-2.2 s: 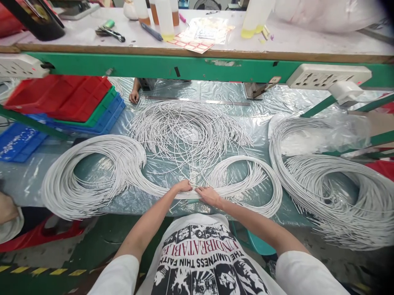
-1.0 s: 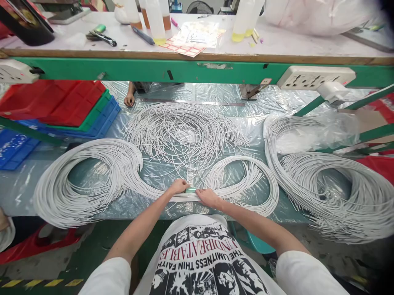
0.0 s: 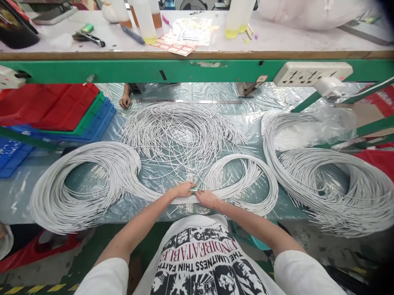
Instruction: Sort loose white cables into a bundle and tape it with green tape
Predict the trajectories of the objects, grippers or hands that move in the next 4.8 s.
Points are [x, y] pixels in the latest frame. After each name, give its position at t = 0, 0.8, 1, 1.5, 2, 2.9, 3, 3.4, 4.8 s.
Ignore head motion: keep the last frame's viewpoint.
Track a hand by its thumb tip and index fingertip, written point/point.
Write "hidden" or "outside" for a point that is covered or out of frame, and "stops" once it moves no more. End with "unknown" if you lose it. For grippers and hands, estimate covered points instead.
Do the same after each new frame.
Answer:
green tape roll: [193, 190] [195, 189] [194, 189] [196, 186] [195, 201] [193, 201] [193, 201] [193, 201] [192, 194]
left hand: [192, 193]/[196, 189] [193, 196]/[195, 187] [191, 195]/[192, 192] [194, 192]/[193, 187] [193, 208]/[196, 200] [194, 211]/[199, 198] [194, 213]/[197, 201] [195, 203]/[190, 199] [186, 197]/[185, 201]

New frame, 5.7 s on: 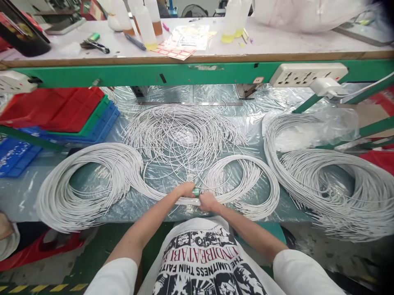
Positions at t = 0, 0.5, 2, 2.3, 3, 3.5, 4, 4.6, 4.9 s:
green tape roll: [196, 191] [197, 195] hidden hidden hidden [195, 194] [196, 197] [196, 212] [195, 215]
left hand: [193, 197]/[193, 192] [193, 201]/[194, 196] [196, 199]/[197, 208] [196, 195]/[198, 200] unknown

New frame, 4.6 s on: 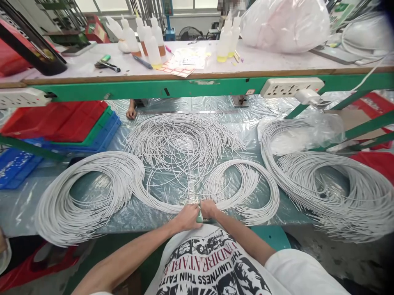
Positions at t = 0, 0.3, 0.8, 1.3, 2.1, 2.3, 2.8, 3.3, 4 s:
green tape roll: [199, 217] [198, 221] [194, 212] [195, 207] [195, 199] [197, 201] [200, 206] [199, 219] hidden
left hand: [201, 223]/[197, 214] [200, 226]/[199, 215] [198, 223]/[197, 221] [198, 206]/[203, 210] [196, 204]/[195, 198] [196, 203]/[196, 196] [198, 213]/[200, 202] [197, 224]/[198, 214] [194, 220]/[197, 208]

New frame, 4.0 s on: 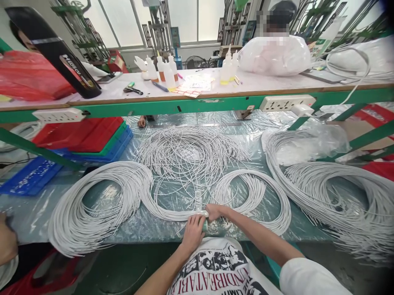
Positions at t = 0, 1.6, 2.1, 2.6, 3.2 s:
green tape roll: hidden hidden hidden [186, 223] [176, 199]

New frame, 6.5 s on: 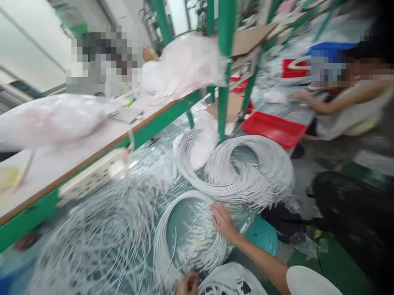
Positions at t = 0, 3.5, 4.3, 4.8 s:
thin coiled white cable bundle: [190, 236] [179, 256] [171, 275] [172, 278]
left hand: [203, 287]/[203, 285] outside/[169, 280] [147, 287]/[157, 281] outside/[161, 293]
right hand: [215, 217]/[209, 213] [140, 256]/[139, 267] outside outside

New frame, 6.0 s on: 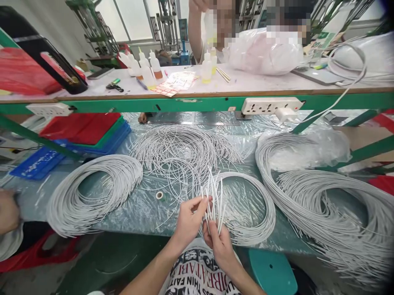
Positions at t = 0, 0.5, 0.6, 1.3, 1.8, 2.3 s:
left hand: [207, 198]/[211, 208] [197, 190]/[205, 194] [196, 188]/[203, 191] [180, 186]/[184, 192] [199, 194]/[201, 203] [189, 180]/[191, 186]
right hand: [209, 220]/[206, 236] [209, 224]/[206, 238] [207, 225]/[205, 239] [226, 209]/[218, 218] [207, 219]/[206, 236] [203, 230]/[208, 249]

